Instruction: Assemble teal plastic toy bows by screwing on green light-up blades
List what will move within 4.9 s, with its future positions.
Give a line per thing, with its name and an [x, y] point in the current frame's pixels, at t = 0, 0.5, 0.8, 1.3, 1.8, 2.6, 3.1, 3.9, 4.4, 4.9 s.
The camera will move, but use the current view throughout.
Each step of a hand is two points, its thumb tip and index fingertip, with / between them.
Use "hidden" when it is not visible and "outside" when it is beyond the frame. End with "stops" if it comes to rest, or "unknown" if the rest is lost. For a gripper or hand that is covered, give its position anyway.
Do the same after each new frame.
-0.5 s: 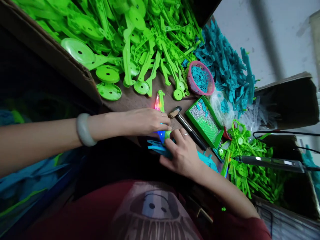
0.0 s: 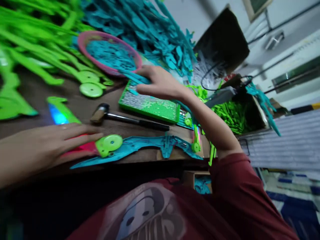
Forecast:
teal bow cover shell: [173, 97] [137, 94] [168, 105] stops
teal bow base shell with wiring: [166, 145] [176, 141] [172, 139] [169, 140] [166, 138] [168, 139] [167, 140] [165, 137] [162, 135] [161, 135]
green light-up blade: [197, 139] [197, 139] [200, 134] [198, 141] [201, 143] [197, 148] [195, 147] [198, 141] stops
green light-up blade: [77, 132] [69, 140] stops
right hand: [132, 85]/[144, 87] [147, 110]/[164, 98] [202, 137]/[195, 133] [195, 150]/[194, 143] [194, 149]/[190, 146] [188, 161]/[184, 145] [187, 160]/[183, 142] [184, 157]/[182, 150] [178, 148]/[177, 152] [175, 147]/[174, 150]

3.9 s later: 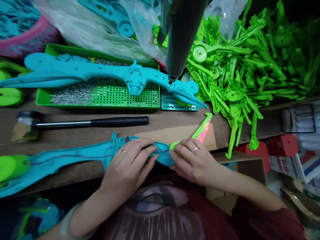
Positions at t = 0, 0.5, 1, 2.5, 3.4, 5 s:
left hand: [153, 155]/[157, 149] [153, 150]/[152, 150] [149, 152]/[154, 148] [164, 162]/[165, 155] [109, 184]/[132, 172] outside
right hand: [172, 166]/[170, 153] [165, 149]/[165, 155] [161, 149]/[160, 152] [172, 172]/[173, 162] [177, 167]/[171, 153] [151, 85]/[135, 65]

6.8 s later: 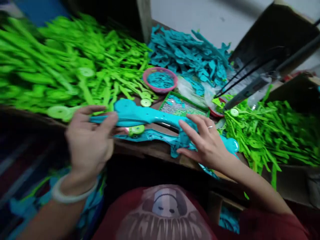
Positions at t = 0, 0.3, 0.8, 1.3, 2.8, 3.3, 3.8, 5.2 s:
teal bow cover shell: [184, 130] [163, 135] [155, 150] [156, 154] [167, 145] [168, 146] [157, 151] [135, 161]
right hand: [185, 146]/[182, 121] [174, 151]/[169, 129] [177, 151]/[171, 132] [176, 154]/[171, 134] [172, 160]/[168, 133] [169, 162]/[168, 135] [167, 160]/[166, 135] [145, 151]/[129, 137]

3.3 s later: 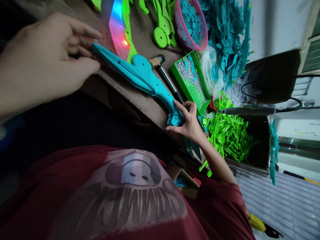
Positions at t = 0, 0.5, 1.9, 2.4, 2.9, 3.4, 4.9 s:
teal bow cover shell: [175, 115] [172, 114] [149, 112] [177, 120] [179, 123] [181, 125] [176, 128]
right hand: [165, 130]/[173, 102] [166, 127]/[174, 101] [144, 106]/[138, 74] [217, 131]/[226, 122] [187, 149]/[187, 147] [176, 135]/[180, 132] unknown

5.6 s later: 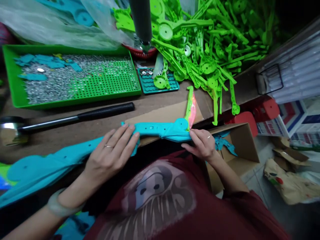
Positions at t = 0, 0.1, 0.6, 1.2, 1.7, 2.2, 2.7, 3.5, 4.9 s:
teal bow cover shell: [127, 137] [128, 136] [122, 139] [121, 143] [122, 137] [119, 137] [115, 134] [110, 139] [132, 139]
green light-up blade: [190, 109] [190, 109] [190, 109] [190, 109] [190, 109] [183, 117] [185, 116] stops
grey electric screwdriver: [142, 20] [142, 20] [142, 20] [142, 20] [142, 20] [142, 20] [142, 20] outside outside
left hand: [127, 146]/[141, 134] [126, 145]/[138, 133] [130, 145]/[130, 130] [145, 158]/[139, 136] [172, 137]/[179, 126] [170, 144]/[173, 134] [164, 140]/[172, 134] [169, 139]/[173, 132] [169, 142]/[170, 131]
right hand: [184, 144]/[190, 133] [193, 140]/[195, 130] [181, 144]/[181, 137] [201, 137]/[198, 132] [193, 123]/[191, 127] [186, 121]/[177, 117] [190, 115]/[179, 115] [150, 26]/outside outside

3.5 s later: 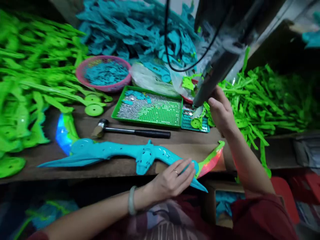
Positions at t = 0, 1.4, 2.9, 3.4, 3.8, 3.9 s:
teal bow cover shell: [145, 157] [155, 162] [147, 164] stops
grey electric screwdriver: [218, 72] [145, 81] [180, 126] [158, 144] [160, 131] [161, 125]
right hand: [212, 104]/[209, 85] [116, 98]/[128, 92] [157, 140]/[158, 125] [140, 146]/[141, 142] unknown

